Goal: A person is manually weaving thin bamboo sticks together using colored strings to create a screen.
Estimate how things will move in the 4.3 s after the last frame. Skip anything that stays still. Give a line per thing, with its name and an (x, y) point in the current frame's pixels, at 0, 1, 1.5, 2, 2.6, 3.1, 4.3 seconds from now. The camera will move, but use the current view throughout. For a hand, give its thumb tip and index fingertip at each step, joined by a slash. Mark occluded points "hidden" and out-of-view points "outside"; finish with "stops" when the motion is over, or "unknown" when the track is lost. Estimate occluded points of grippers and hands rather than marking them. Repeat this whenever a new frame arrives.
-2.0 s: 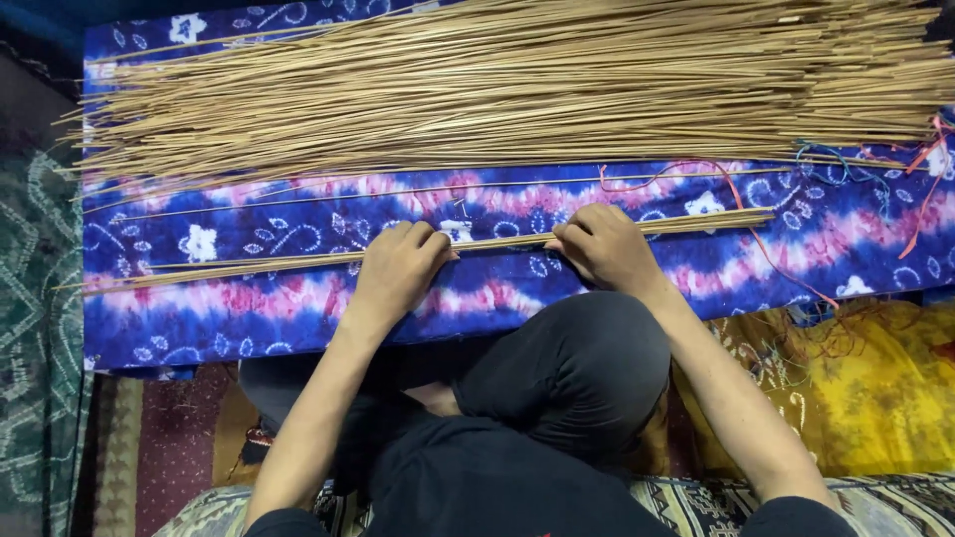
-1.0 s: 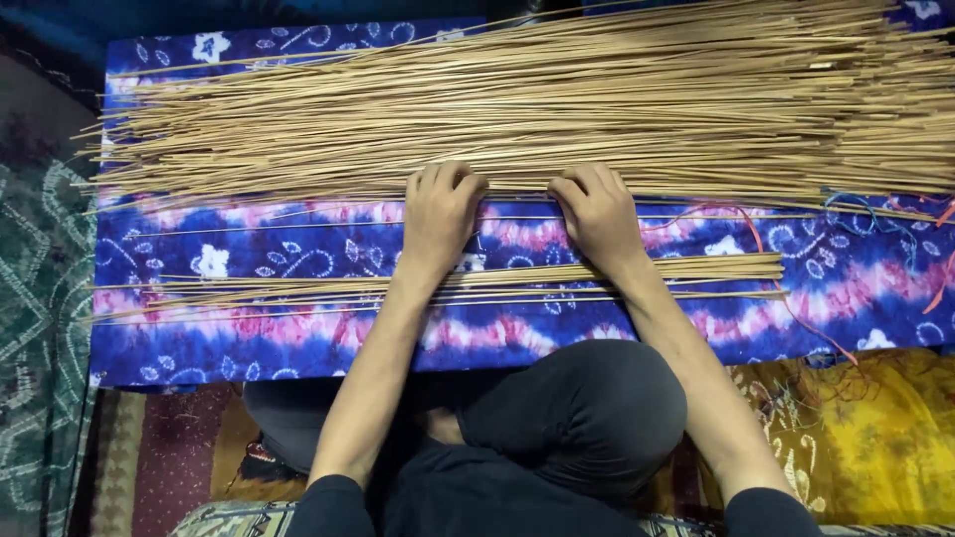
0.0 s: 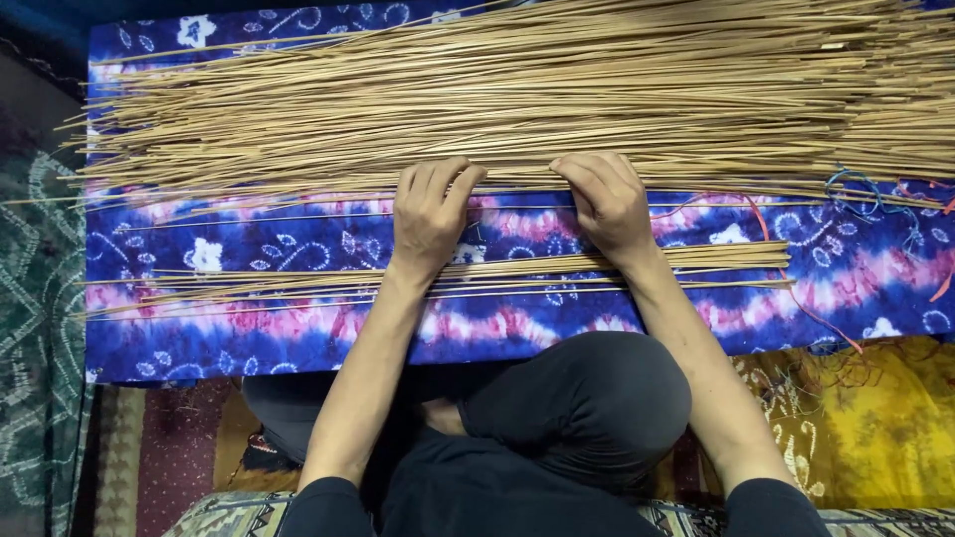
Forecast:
single thin bamboo stick: (336, 186) (340, 199) (306, 243) (308, 247) (301, 246) (308, 257) (331, 258)
left hand: (475, 172)/(484, 166) (452, 179)/(467, 172) (506, 219)/(528, 207) (488, 222)/(503, 211) (502, 225)/(509, 221) (489, 224)/(496, 220) (500, 233)/(521, 225)
right hand: (568, 171)/(553, 168) (578, 212)/(583, 166) (549, 215)/(529, 207) (568, 213)/(558, 208) (552, 224)/(543, 217) (599, 205)/(589, 200) (555, 229)/(554, 214)

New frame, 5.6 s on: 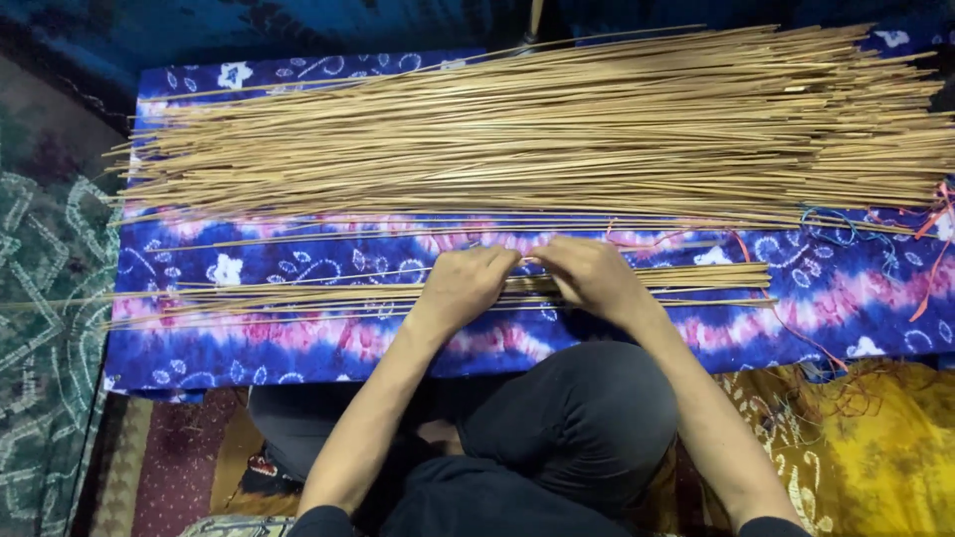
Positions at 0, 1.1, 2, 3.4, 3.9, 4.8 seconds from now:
single thin bamboo stick: (388, 273) (528, 255) (596, 229) (703, 249) (739, 249) (765, 236)
left hand: (505, 262)/(515, 258) (502, 258)/(516, 254) (481, 246)/(492, 239) (476, 256)/(490, 252) (468, 261)/(488, 253) (446, 243)/(460, 247)
right hand: (548, 262)/(536, 255) (545, 254)/(543, 258) (559, 242)/(552, 244) (554, 255)/(547, 257) (556, 256)/(544, 258) (562, 239)/(555, 245)

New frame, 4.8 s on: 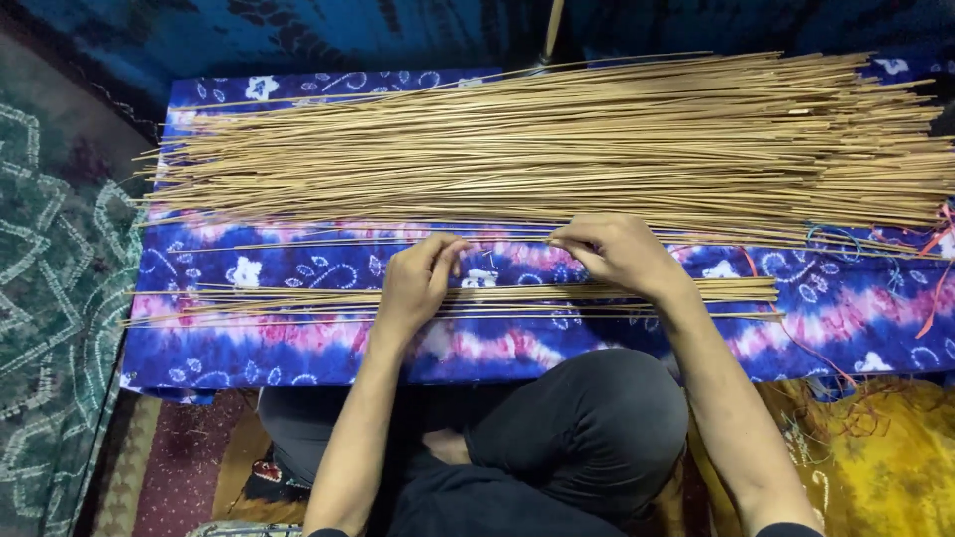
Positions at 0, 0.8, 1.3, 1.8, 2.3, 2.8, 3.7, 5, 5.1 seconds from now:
single thin bamboo stick: (761, 246) (729, 244) (616, 241) (475, 254) (384, 256) (320, 267) (300, 284) (279, 290) (279, 290)
left hand: (457, 245)/(470, 250) (401, 230)/(428, 232) (406, 232)/(432, 235) (463, 249)/(482, 256) (452, 248)/(472, 254) (474, 253)/(495, 258) (471, 255)/(491, 256) (471, 252)/(490, 252) (475, 253)/(496, 247)
right hand: (568, 246)/(561, 252) (564, 236)/(558, 230) (563, 242)/(554, 232) (546, 256)/(534, 244) (562, 253)/(552, 240) (549, 255)/(544, 244) (567, 248)/(566, 232) (548, 251)/(549, 233) (549, 248)/(547, 246)

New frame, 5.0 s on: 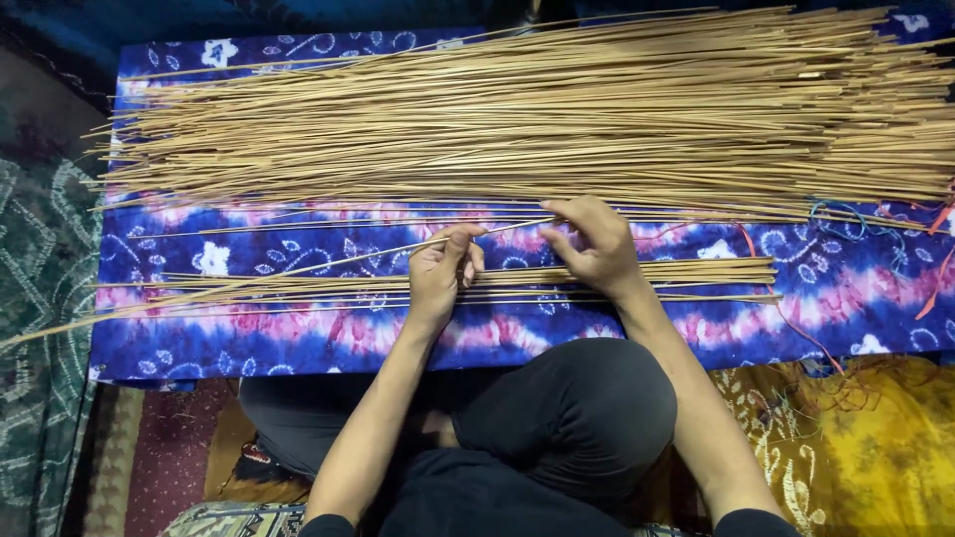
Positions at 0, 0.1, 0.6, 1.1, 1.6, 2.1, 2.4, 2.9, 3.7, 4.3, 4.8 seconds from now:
single thin bamboo stick: (254, 280) (253, 280) (266, 263) (273, 253) (278, 256) (276, 254) (275, 252) (274, 252) (272, 246) (287, 283) (319, 268)
left hand: (460, 230)/(482, 228) (464, 231)/(487, 223) (498, 229)/(497, 201) (517, 238)/(481, 243) (504, 241)/(483, 248) (506, 240)/(479, 248) (510, 238)/(480, 244) (508, 241)/(476, 245) (507, 238)/(480, 241) (489, 236)/(496, 236) (514, 244)/(520, 241)
right hand: (542, 228)/(544, 207) (544, 224)/(541, 221) (552, 223)/(546, 220) (543, 231)/(539, 230) (545, 231)/(539, 229) (542, 233)/(538, 231) (541, 234)/(537, 232) (540, 231)/(534, 229) (539, 231)/(533, 229) (578, 204)/(574, 204) (543, 235)/(531, 235)

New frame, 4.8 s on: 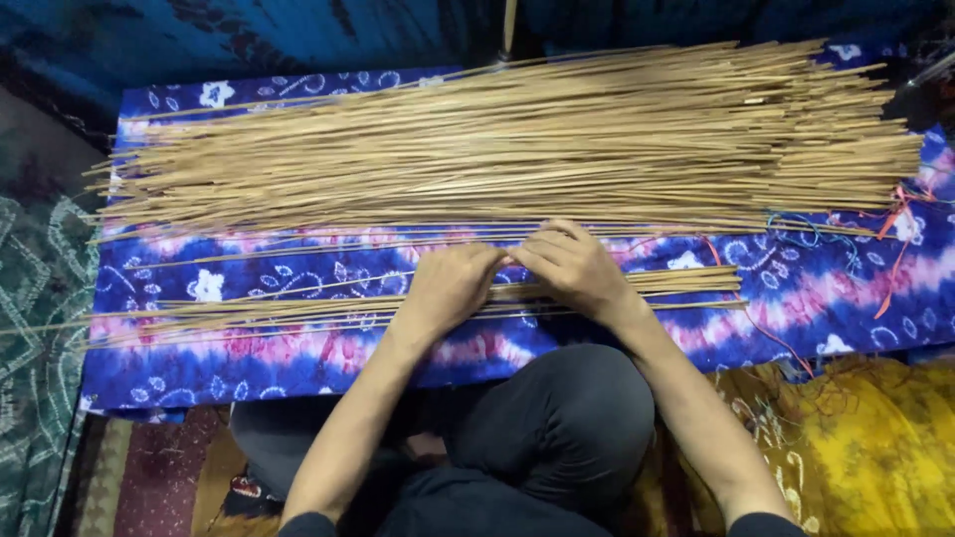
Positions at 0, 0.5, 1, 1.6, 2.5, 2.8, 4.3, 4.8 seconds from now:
single thin bamboo stick: (313, 289) (366, 275) (433, 268) (532, 263) (626, 257) (653, 255) (724, 244) (740, 237)
left hand: (496, 263)/(502, 261) (457, 267)/(465, 261) (471, 268)/(481, 260) (466, 271)/(473, 267) (483, 274)/(488, 275) (474, 277)/(480, 277) (456, 283)/(465, 281) (459, 271)/(460, 259)
right hand: (522, 254)/(511, 254) (569, 250)/(551, 244) (554, 261)/(539, 257) (551, 268)/(536, 271) (526, 281)/(517, 277) (523, 279)/(517, 277) (513, 281)/(501, 279) (506, 260)/(491, 261)

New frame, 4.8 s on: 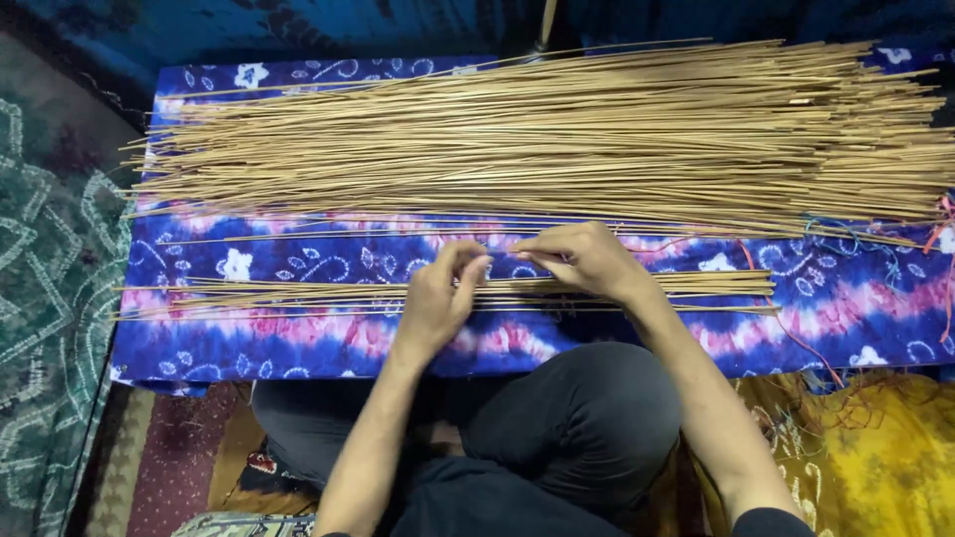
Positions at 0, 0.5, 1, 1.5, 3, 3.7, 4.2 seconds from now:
single thin bamboo stick: (776, 242) (723, 247) (614, 237) (480, 258) (325, 256) (369, 275) (362, 286)
left hand: (485, 265)/(486, 253) (475, 247)/(477, 249) (399, 238)/(423, 232) (475, 255)/(494, 255) (454, 243)/(475, 245) (498, 270)/(519, 263) (493, 276)/(507, 269)
right hand: (532, 256)/(517, 257) (526, 261)/(513, 261) (557, 251)/(538, 247) (539, 258)/(526, 256) (566, 254)/(552, 249) (552, 278)/(538, 276) (609, 272)/(596, 265)

